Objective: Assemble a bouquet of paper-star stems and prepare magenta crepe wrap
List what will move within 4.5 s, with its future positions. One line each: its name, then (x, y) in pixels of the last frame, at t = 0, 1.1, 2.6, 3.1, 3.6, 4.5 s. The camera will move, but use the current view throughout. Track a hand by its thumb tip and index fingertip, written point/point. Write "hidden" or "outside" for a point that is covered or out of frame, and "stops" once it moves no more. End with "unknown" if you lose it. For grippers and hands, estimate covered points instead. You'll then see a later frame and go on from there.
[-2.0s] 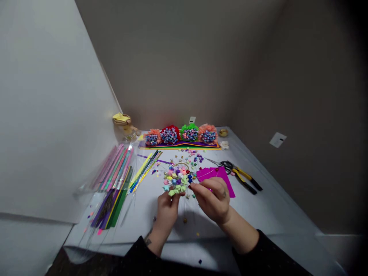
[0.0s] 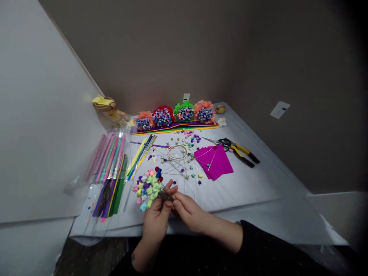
bouquet of paper-star stems: (150, 189) (116, 191) (164, 169) (140, 171) (146, 170) (173, 167)
blue paper-star stem: (159, 175) (125, 176) hidden hidden hidden hidden
silver paper-star stem: hidden (154, 202) (176, 171) (152, 168) (158, 170) hidden
gold paper-star stem: (186, 201) (186, 201) (186, 201) (186, 201) (185, 192) (183, 172)
left hand: (170, 200)/(174, 192) (133, 199)/(139, 199) (173, 185)/(178, 191) (157, 186)/(160, 187) (160, 188)/(163, 190) (182, 187)/(185, 194)
right hand: (173, 201)/(168, 206) (154, 194)/(155, 194) (180, 173)/(176, 175) (185, 190)/(182, 192) (184, 199)/(186, 202) (189, 173)/(186, 174)

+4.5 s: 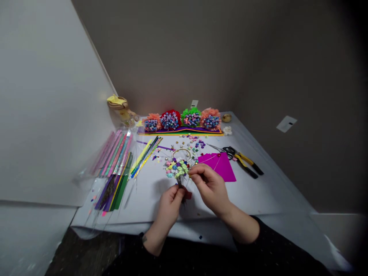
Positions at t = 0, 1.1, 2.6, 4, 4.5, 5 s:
bouquet of paper-star stems: (177, 169) (157, 165) (172, 165) (160, 180) (158, 191) (157, 191)
gold paper-star stem: (188, 172) (166, 168) hidden (174, 184) (172, 186) hidden
blue paper-star stem: (176, 185) (176, 185) (186, 176) (170, 189) (173, 192) (173, 184)
left hand: (184, 189)/(187, 196) (167, 184)/(169, 187) (178, 183)/(180, 190) (175, 184)/(174, 183) (177, 196)/(178, 192) (171, 196)/(172, 198)
right hand: (193, 175)/(190, 176) (191, 171)/(191, 166) (188, 176)/(185, 176) (180, 187)/(174, 180) (177, 195)/(170, 198) (174, 200)/(168, 198)

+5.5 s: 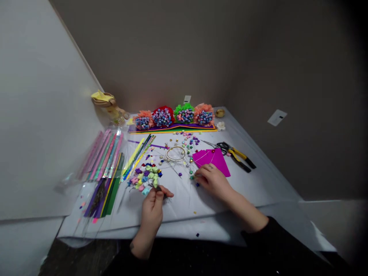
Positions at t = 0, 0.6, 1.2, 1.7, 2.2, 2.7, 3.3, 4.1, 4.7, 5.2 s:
bouquet of paper-star stems: (146, 178) (145, 168) (174, 170) (175, 170) (170, 173) (149, 174) (149, 173) (149, 171) (173, 169) (171, 169)
pale green paper-star stem: (206, 169) (216, 158) (190, 171) (191, 171) hidden hidden hidden hidden hidden hidden
green paper-star stem: (191, 177) (191, 177) (191, 177) (191, 177) (191, 177) (191, 177) (192, 175) (203, 167) (193, 184) (191, 172)
left hand: (160, 191)/(165, 194) (160, 185)/(163, 189) (182, 192)/(184, 198) (187, 193)/(189, 200) (179, 191)/(181, 196) (162, 188)/(166, 191) (162, 188)/(165, 192) (161, 188)/(165, 190) (181, 191)/(182, 199) (181, 191)/(181, 199)
right hand: (198, 177)/(196, 176) (217, 159)/(215, 156) (192, 177)/(189, 177) (195, 174)/(190, 173) (210, 169)/(212, 161) (203, 167)/(200, 169) (193, 178)/(193, 174) (203, 169)/(200, 167) (193, 179)/(189, 180) (191, 174)/(184, 173)

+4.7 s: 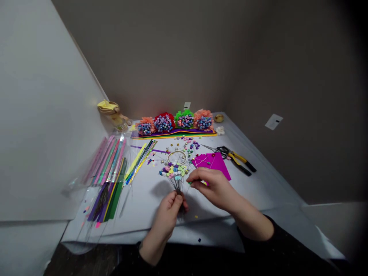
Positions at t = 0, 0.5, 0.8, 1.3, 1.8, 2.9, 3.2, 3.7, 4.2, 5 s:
bouquet of paper-star stems: (174, 172) (172, 172) (174, 173) (175, 174) (152, 172) (168, 171) (175, 175) (177, 173) (177, 175) (167, 139)
green paper-star stem: (189, 182) (187, 173) (187, 176) (187, 177) hidden hidden hidden hidden hidden hidden
mint paper-star stem: (188, 172) (188, 172) (188, 172) (188, 172) (188, 172) (211, 179) (194, 181) (189, 178) (187, 180) hidden
left hand: (182, 194)/(183, 202) (182, 194)/(182, 202) (183, 195)/(183, 203) (185, 199)/(186, 205) (167, 189)/(167, 191) (177, 191)/(178, 195) (185, 196)/(185, 201) (186, 197)/(187, 203) (185, 196)/(186, 204) (175, 154)/(174, 159)
right hand: (193, 182)/(189, 183) (191, 177)/(184, 176) (190, 177)/(185, 174) (190, 179)/(186, 178) (199, 171)/(196, 171) (212, 179)/(209, 178) (194, 182)/(193, 182) (192, 179)/(188, 180) (190, 184)/(188, 182) (189, 172)/(188, 171)

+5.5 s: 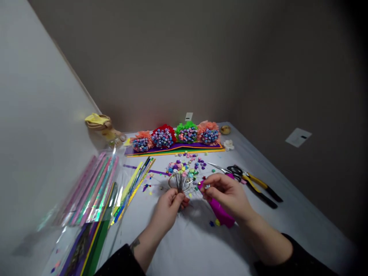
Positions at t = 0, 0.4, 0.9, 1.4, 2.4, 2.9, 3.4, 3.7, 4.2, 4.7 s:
bouquet of paper-star stems: (178, 172) (189, 180) (189, 178) (184, 176) (158, 166) (172, 173) (181, 176) (181, 175) (188, 178) (192, 178)
gold paper-star stem: hidden hidden hidden hidden (204, 174) (222, 180) (205, 191) (205, 188) (202, 187) (200, 182)
left hand: (186, 193)/(184, 200) (193, 201)/(190, 210) (198, 206)/(194, 211) (191, 202)/(188, 208) (171, 187)/(170, 189) (177, 193)/(178, 196) (185, 197)/(182, 203) (184, 196)/(182, 200) (185, 198)/(186, 205) (196, 206)/(194, 214)
right hand: (205, 189)/(204, 185) (204, 185)/(201, 183) (205, 184)/(201, 183) (207, 186)/(211, 178) (207, 176)/(202, 177) (222, 178)/(221, 177) (207, 188)/(203, 188) (205, 189)/(204, 187) (206, 186)/(202, 188) (203, 189)/(197, 189)

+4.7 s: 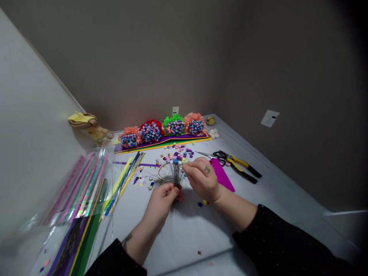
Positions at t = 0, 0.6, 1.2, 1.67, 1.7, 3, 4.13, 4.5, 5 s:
bouquet of paper-star stems: (177, 164) (166, 165) (83, 164) (104, 160) (105, 159) (143, 158) (171, 163) (160, 161) (156, 159)
metallic paper-star stem: hidden hidden (178, 172) (175, 173) (176, 171) (199, 173) (189, 189) (192, 192) (185, 176)
left hand: (182, 188)/(181, 196) (175, 184)/(173, 188) (126, 175)/(126, 172) (136, 172)/(137, 171) (136, 172)/(137, 171) (158, 174)/(159, 177) (178, 185)/(180, 188) (172, 182)/(175, 184) (167, 179)/(170, 181)
right hand: (187, 172)/(180, 170) (189, 167)/(186, 160) (181, 173)/(178, 174) (176, 173)/(175, 176) (177, 172)/(176, 175) (192, 156)/(193, 158) (179, 170)/(182, 173) (180, 175)/(182, 176) (186, 163)/(187, 166)

